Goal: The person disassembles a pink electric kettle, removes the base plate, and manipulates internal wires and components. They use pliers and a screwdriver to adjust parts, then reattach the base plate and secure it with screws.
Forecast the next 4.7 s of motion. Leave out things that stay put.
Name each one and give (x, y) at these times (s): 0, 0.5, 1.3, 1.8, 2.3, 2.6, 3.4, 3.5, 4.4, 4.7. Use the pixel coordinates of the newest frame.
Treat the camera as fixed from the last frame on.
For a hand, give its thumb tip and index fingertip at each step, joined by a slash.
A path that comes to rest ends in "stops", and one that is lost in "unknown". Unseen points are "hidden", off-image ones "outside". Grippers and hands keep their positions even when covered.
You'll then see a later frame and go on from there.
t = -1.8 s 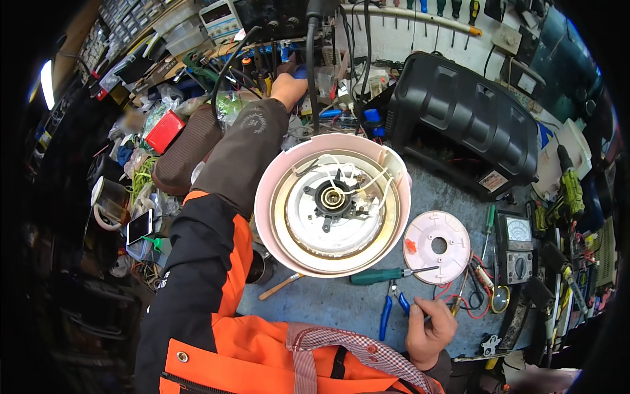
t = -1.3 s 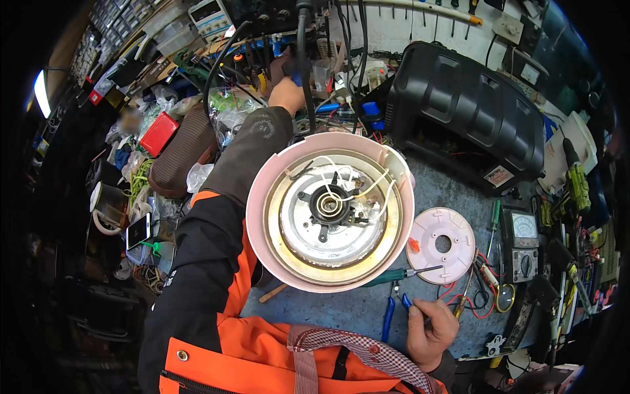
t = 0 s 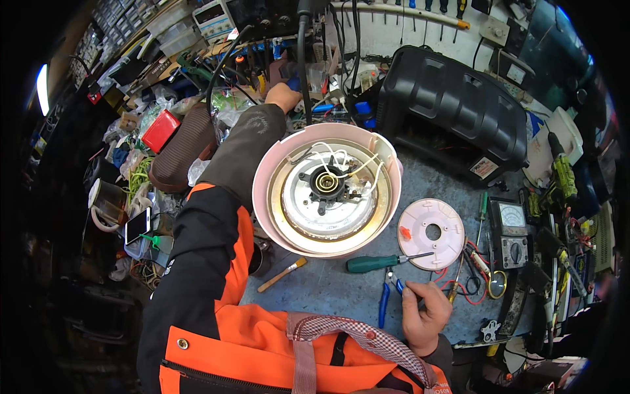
pink electric kettle: (327, 192) (327, 192) (338, 211) (341, 213) (338, 213) (339, 213) (330, 214) stops
left hand: (298, 92)/(287, 90) (295, 111)/(297, 107) (350, 172)/(357, 145) (346, 177)/(351, 170) (341, 179)/(347, 170) (343, 177)/(350, 167) (333, 181)/(337, 172) stops
right hand: (406, 290)/(409, 284) (411, 270)/(413, 266) (387, 157)/(380, 152) (384, 153)/(377, 147) (381, 152)/(374, 146) (383, 150)/(377, 145) (377, 156)/(375, 148) (377, 157)/(375, 148) (386, 151)/(379, 149) (385, 153)/(378, 149)

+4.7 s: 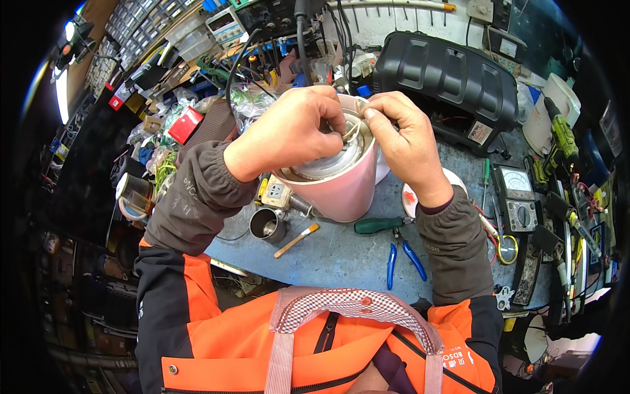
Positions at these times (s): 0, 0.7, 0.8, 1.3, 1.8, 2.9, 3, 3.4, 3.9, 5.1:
pink electric kettle: (335, 170) (334, 171) (334, 171) (336, 169) (334, 171) (347, 166) (347, 167) (343, 159) (334, 164) (325, 169)
black tweezers: hidden hidden hidden hidden hidden (479, 230) (479, 230) (487, 227) (496, 223) (348, 111)
left hand: (331, 140)/(335, 131) (330, 140)/(330, 134) (330, 139)/(330, 134) (334, 137)/(335, 131) (332, 136)/(332, 130) (313, 133)/(319, 130) (310, 134)/(317, 131) (319, 150)/(326, 145) (324, 150)/(332, 145) (325, 145)/(324, 131)
right hand: (371, 115)/(367, 114) (365, 118)/(363, 114) (365, 118)/(363, 114) (372, 114)/(369, 112) (370, 116)/(370, 116) (483, 264)/(484, 259) (485, 260)/(488, 254) (507, 240)/(507, 237) (492, 224)/(491, 225) (345, 118)/(347, 114)

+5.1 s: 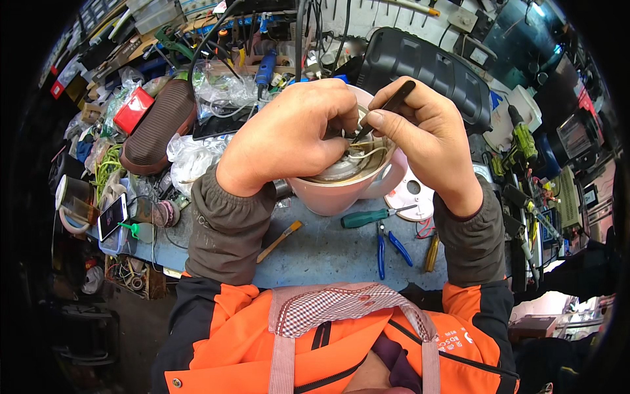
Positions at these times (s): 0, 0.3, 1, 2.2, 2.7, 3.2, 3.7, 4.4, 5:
pink electric kettle: (337, 165) (336, 166) (337, 167) (339, 166) (336, 155) (332, 157) (332, 152) (332, 152) (329, 146)
black tweezers: (385, 109) (377, 110) (379, 99) (383, 104) (455, 109) (375, 111) (370, 114) (458, 120) hidden
left hand: (337, 140)/(341, 124) (338, 140)/(341, 124) (338, 140)/(347, 110) (341, 141)/(347, 115) (326, 117)/(336, 107) (320, 117)/(344, 116) (293, 85)/(308, 84) (288, 74)/(303, 64) (330, 144)/(294, 164)
right hand: (373, 115)/(374, 110) (365, 118)/(363, 114) (364, 114)/(367, 102) (368, 114)/(369, 110) (447, 100)/(435, 90) (375, 117)/(360, 100) (368, 132)/(363, 123) (439, 124)/(438, 112) (392, 193)/(392, 181)

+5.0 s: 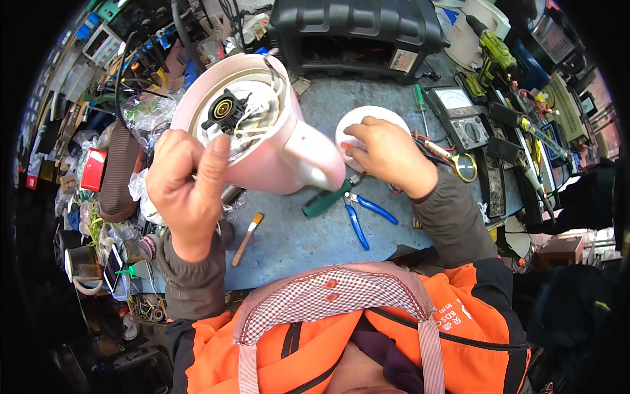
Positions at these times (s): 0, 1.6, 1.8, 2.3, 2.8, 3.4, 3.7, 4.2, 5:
pink electric kettle: (254, 130) (259, 155) (258, 155) (261, 152) (249, 162) (246, 166) (246, 166) (246, 162) (249, 160)
small orange plastic piece: (346, 147) (289, 73) (284, 74) (272, 65) (247, 88) (239, 94) (242, 94) (255, 93) (269, 86)
left hand: (227, 137)/(203, 172) (272, 88)/(272, 85) (272, 85)/(272, 83) (266, 73)/(262, 76) (235, 94)/(238, 90) (220, 103)/(219, 100) (220, 105)/(220, 100) (232, 99)/(236, 97) (252, 91)/(253, 89)
right hand: (353, 151)/(351, 138) (297, 67)/(281, 58) (290, 69)/(275, 59) (298, 51)/(275, 49) (264, 87)/(247, 85) (259, 95)/(242, 94) (256, 94)/(240, 94) (252, 82)/(248, 91) (275, 66)/(268, 80)

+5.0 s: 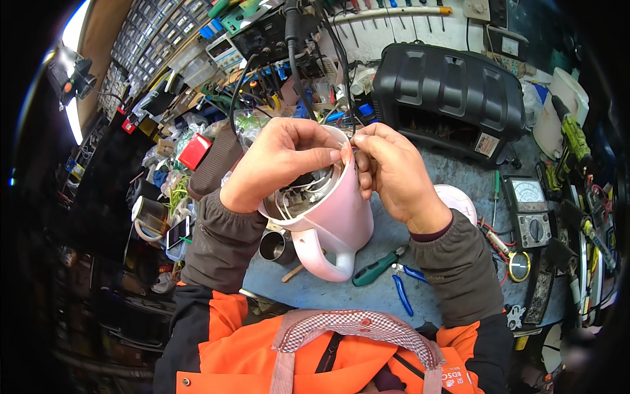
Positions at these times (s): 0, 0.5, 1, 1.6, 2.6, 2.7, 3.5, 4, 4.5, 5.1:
pink electric kettle: (323, 204) (318, 194) (344, 195) (337, 190) (329, 203) (329, 203) (329, 203) (329, 203) (329, 203) (336, 206)
round white base plate: (452, 207) (452, 207) (452, 207) (444, 217) (421, 119) (402, 108) (313, 123) (321, 140) (331, 157) (343, 164)
small orange plastic piece: (346, 154) (360, 170) stops
left hand: (336, 151)/(339, 149) (259, 131)/(262, 120) (291, 145)/(306, 132) (275, 135)/(294, 125) (362, 95)/(358, 23) (339, 71)/(342, 42) (242, 97)/(273, 133) (260, 140)/(262, 159) (271, 156)/(268, 180) (280, 157)/(272, 180)
right hand: (360, 134)/(354, 143) (370, 126)/(365, 139) (459, 154)/(454, 143) (446, 258)/(452, 224) (533, 65)/(439, 47) (481, 35)/(391, 44) (375, 107)/(368, 102) (375, 106)/(351, 101) (379, 123)/(354, 118) (389, 130)/(369, 125)

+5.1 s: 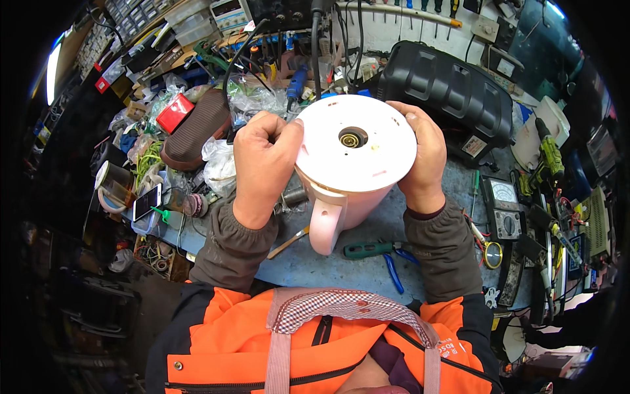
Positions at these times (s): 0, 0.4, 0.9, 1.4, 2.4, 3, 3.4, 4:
pink electric kettle: (348, 180) (343, 179) (342, 180) (338, 180) stops
round white base plate: (353, 141) (345, 139) (341, 135) (336, 131) (335, 129) (327, 130) (318, 128) (307, 129)
left hand: (295, 123)/(281, 146) (301, 120)/(298, 109) (295, 126)/(305, 103) (283, 119)/(295, 98) (290, 120)/(300, 96) (281, 119)/(293, 98) (272, 119)/(283, 98) (264, 120)/(274, 98)
right hand: (409, 117)/(387, 108) (405, 113)/(380, 102) (398, 113)/(374, 96) (393, 108)/(367, 93) (385, 111)/(367, 96) (384, 115)/(362, 96) (385, 106)/(356, 93) (373, 105)/(346, 93)

